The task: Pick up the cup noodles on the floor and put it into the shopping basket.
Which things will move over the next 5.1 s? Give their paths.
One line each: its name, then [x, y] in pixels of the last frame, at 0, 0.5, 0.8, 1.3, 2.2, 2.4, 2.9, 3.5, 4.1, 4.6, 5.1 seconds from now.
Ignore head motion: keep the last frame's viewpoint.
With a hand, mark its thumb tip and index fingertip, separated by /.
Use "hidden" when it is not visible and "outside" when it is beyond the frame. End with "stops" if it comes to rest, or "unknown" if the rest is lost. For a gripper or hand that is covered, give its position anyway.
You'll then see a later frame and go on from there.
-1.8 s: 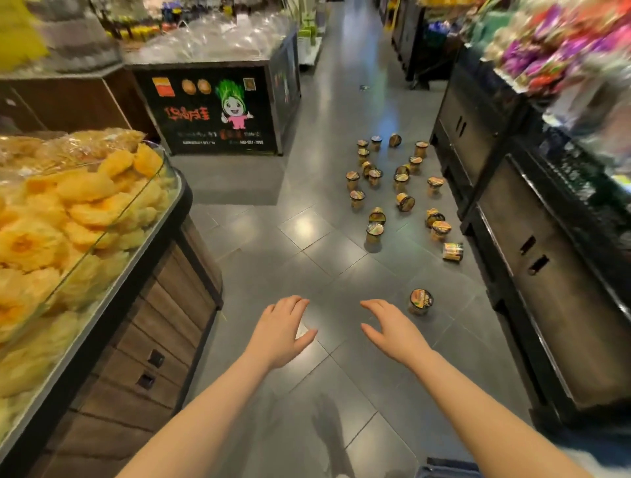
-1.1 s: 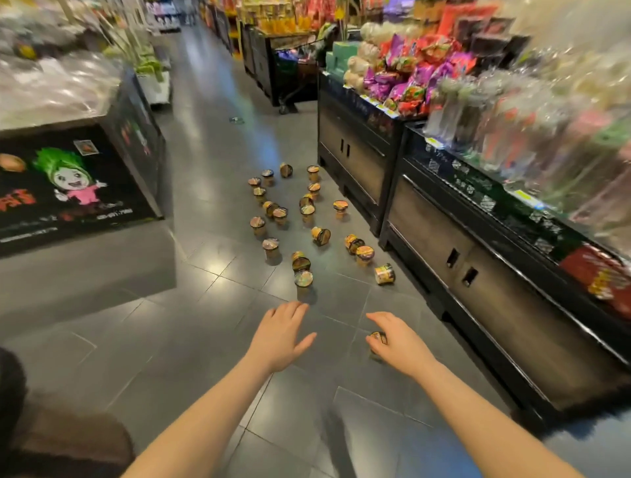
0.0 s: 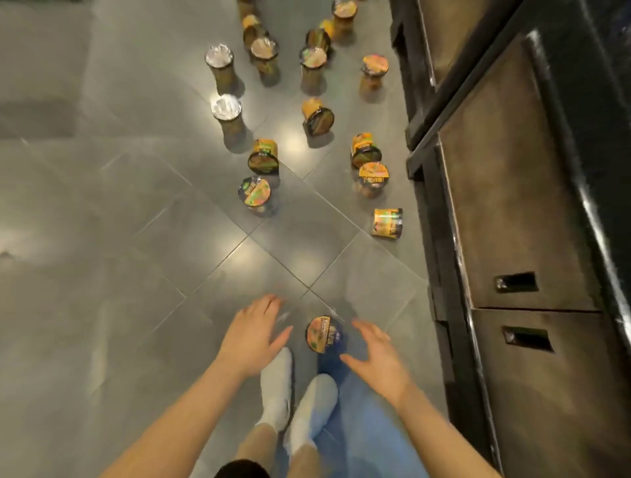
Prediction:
yellow cup noodles with black lid: [322, 334] [319, 335] [319, 331] [327, 289] [328, 193] [335, 179] [349, 180] [342, 204] [355, 49] outside outside
yellow cup noodles with black lid: [387, 223] [387, 223] [387, 223] [387, 223] [387, 223] [387, 223] [387, 223] [384, 212] [421, 70] outside outside
left hand: [290, 329]/[280, 308] [305, 321]/[302, 309] [295, 322]/[294, 312] [319, 316]/[311, 274] [336, 203]/[324, 170] [343, 185]/[335, 156] [359, 184]/[347, 160] [350, 206]/[338, 187] [382, 35]/[349, 23] outside outside
right hand: [341, 357]/[351, 324] [313, 351]/[321, 314] [316, 350]/[324, 313] [319, 302]/[338, 268] [365, 198]/[377, 193] [386, 200]/[398, 196] [385, 198]/[403, 194] [371, 212]/[388, 201] [416, 73]/[429, 45] outside [321, 27]/outside

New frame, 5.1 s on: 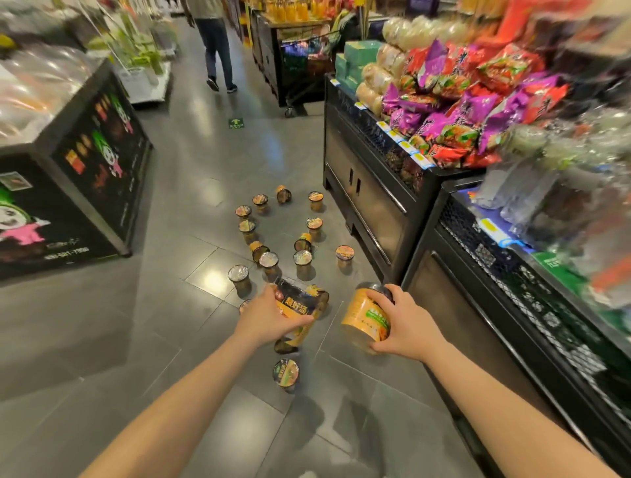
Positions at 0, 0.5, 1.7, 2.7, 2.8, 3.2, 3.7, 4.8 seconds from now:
yellow cup noodles with black lid: [299, 307] [317, 446] hidden hidden hidden hidden hidden hidden
yellow cup noodles with black lid: [367, 315] [401, 414] outside hidden hidden hidden hidden outside
left hand: [317, 316]/[282, 291] [346, 461]/[295, 416] unknown
right hand: [367, 345]/[366, 289] outside/[404, 396] unknown

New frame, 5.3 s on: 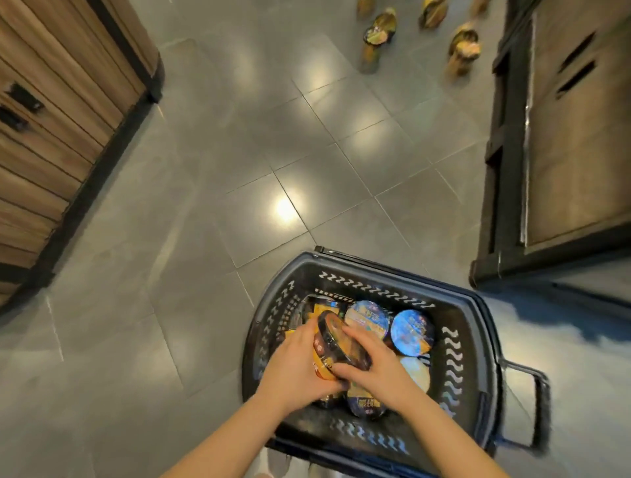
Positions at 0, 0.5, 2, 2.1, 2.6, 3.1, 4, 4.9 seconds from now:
yellow cup noodles with black lid: [335, 347] [389, 369] [349, 353] [348, 355] [353, 355] [381, 363] [389, 355] outside
left hand: [352, 387]/[330, 320] [334, 350]/[346, 310] [318, 367]/[323, 330] [309, 372]/[319, 338] [307, 392]/[324, 363] [327, 364]/[336, 336] [360, 353]/[363, 316] outside
right hand: [334, 367]/[337, 326] [398, 371]/[407, 352] [335, 367]/[371, 339] [331, 371]/[371, 335] [327, 370]/[361, 335] [379, 368]/[403, 351] [417, 362]/[422, 343] [310, 110]/outside

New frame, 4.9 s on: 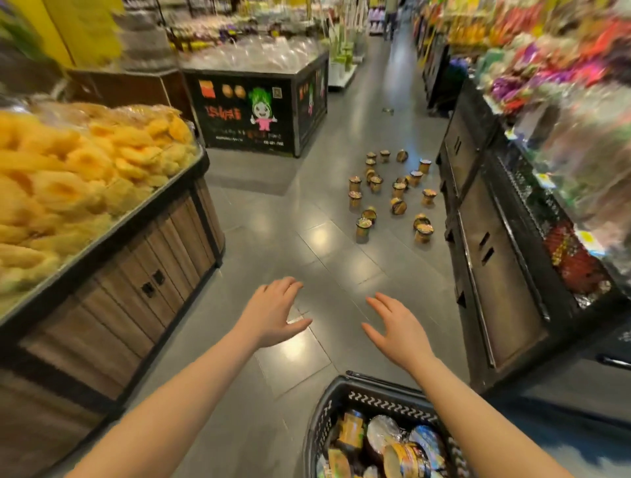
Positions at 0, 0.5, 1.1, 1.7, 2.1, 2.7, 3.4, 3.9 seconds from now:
left hand: [312, 318]/[301, 284] [210, 262]/[215, 236] [286, 184]/[288, 175] [353, 146]/[354, 143] [382, 134]/[383, 131] [417, 130]/[416, 133] [418, 169]/[414, 173] [407, 216]/[405, 216]
right hand: [364, 321]/[368, 293] [263, 266]/[271, 246] [318, 190]/[323, 179] [375, 154]/[381, 147] [402, 143]/[407, 138] [434, 141]/[438, 140] [430, 182]/[437, 184] [416, 225]/[424, 221]

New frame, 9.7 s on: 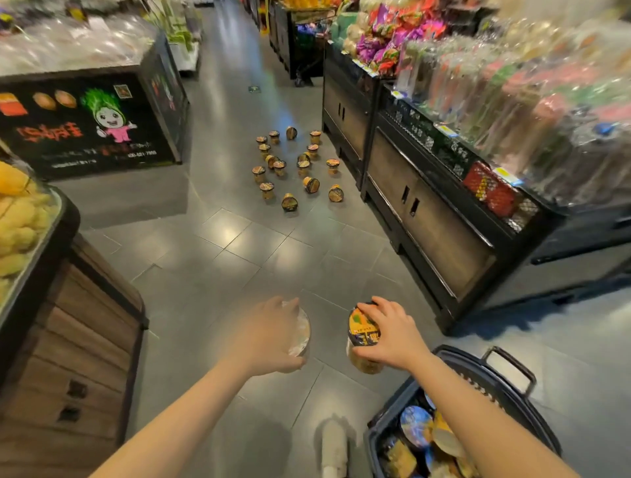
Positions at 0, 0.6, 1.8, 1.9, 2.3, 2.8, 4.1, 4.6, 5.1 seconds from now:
yellow cup noodles with black lid: [366, 336] outside [490, 477] [486, 477] [433, 464] outside outside outside hidden
yellow cup noodles with black lid: [297, 333] [364, 471] outside outside outside outside hidden hidden hidden
left hand: [305, 359]/[296, 298] outside/[357, 410] outside outside outside/[366, 477] outside outside/[278, 476] [203, 448]/[180, 386] [228, 258]/[214, 240]
right hand: [355, 349]/[358, 303] outside/[458, 431] outside/[473, 453] outside/[470, 454] outside/[418, 438] outside/[392, 466] outside/[358, 429] [290, 401]/[284, 351] [280, 241]/[275, 218]

